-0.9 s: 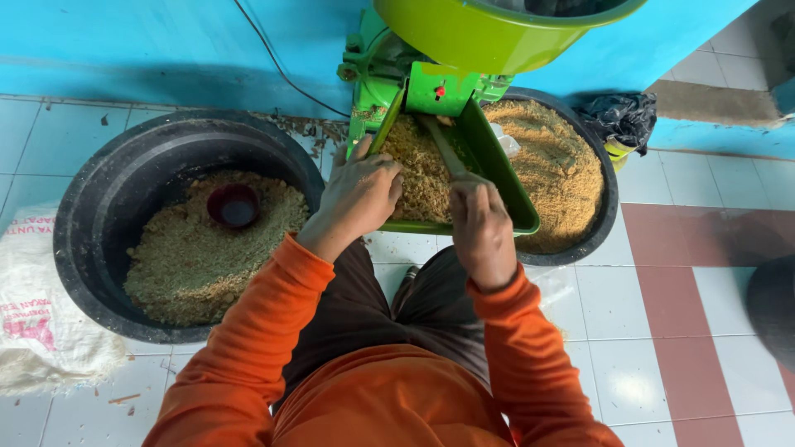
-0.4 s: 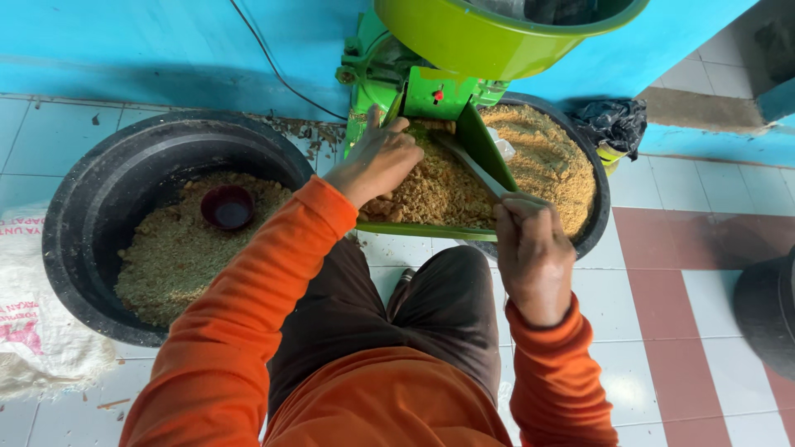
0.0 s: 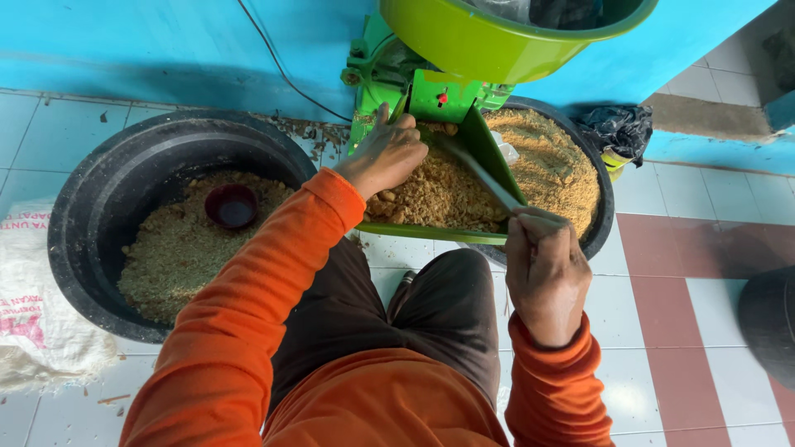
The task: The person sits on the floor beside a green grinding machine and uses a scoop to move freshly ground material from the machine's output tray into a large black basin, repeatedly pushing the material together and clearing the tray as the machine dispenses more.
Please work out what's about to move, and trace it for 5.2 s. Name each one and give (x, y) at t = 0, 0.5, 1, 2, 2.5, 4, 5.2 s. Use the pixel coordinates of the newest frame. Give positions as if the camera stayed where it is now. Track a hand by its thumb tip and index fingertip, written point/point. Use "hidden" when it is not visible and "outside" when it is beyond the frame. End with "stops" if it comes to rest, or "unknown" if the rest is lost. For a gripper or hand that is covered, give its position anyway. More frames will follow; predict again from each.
long flat scraper stick: (486, 178) (462, 167) (457, 174) (439, 170) (461, 171) (523, 214) (568, 232)
left hand: (403, 156)/(400, 162) (389, 183)/(387, 184) (394, 191)/(382, 194) (396, 191)/(392, 185) (396, 193)/(392, 186) (424, 125)/(420, 127) (391, 195)/(391, 201)
right hand: (513, 215)/(525, 217) (478, 209)/(488, 207) (490, 198)/(503, 192) (461, 210)/(470, 209) (472, 208)/(483, 208) (566, 262)/(583, 259) (636, 264)/(662, 255)

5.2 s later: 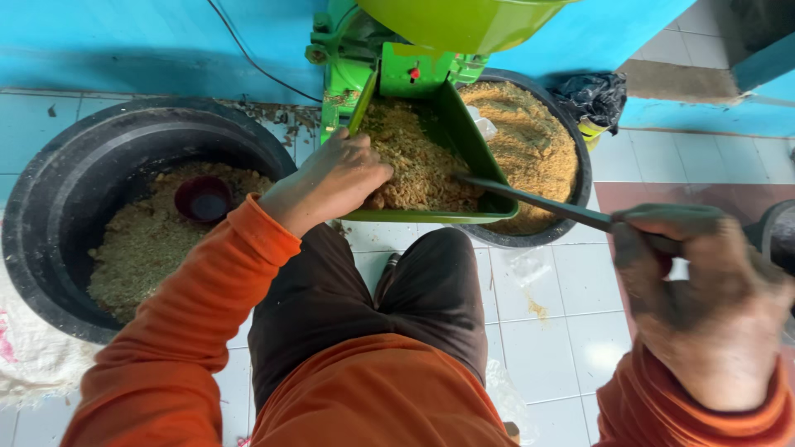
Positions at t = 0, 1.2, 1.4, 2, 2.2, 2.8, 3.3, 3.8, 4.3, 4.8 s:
long flat scraper stick: (547, 205) (448, 137) (460, 143) (465, 158) (454, 152) (461, 143) (515, 199) (473, 162) (492, 187) (462, 158)
left hand: (366, 178)/(367, 184) (370, 140)/(371, 149) (367, 142)/(360, 154) (349, 161)/(351, 168) (356, 190)/(363, 182) (365, 187)/(377, 189) (401, 114)/(394, 123) (357, 180)/(360, 168) (320, 311)/(311, 288) (353, 252)/(353, 233)
right hand: (616, 233)/(641, 222) (462, 176)/(468, 168) (491, 185)/(497, 178) (498, 195)/(506, 190) (481, 188)/(488, 188) (493, 183)/(495, 173) (566, 243)/(577, 237) (503, 196)/(510, 192) (540, 229)/(550, 226) (490, 200)/(496, 193)

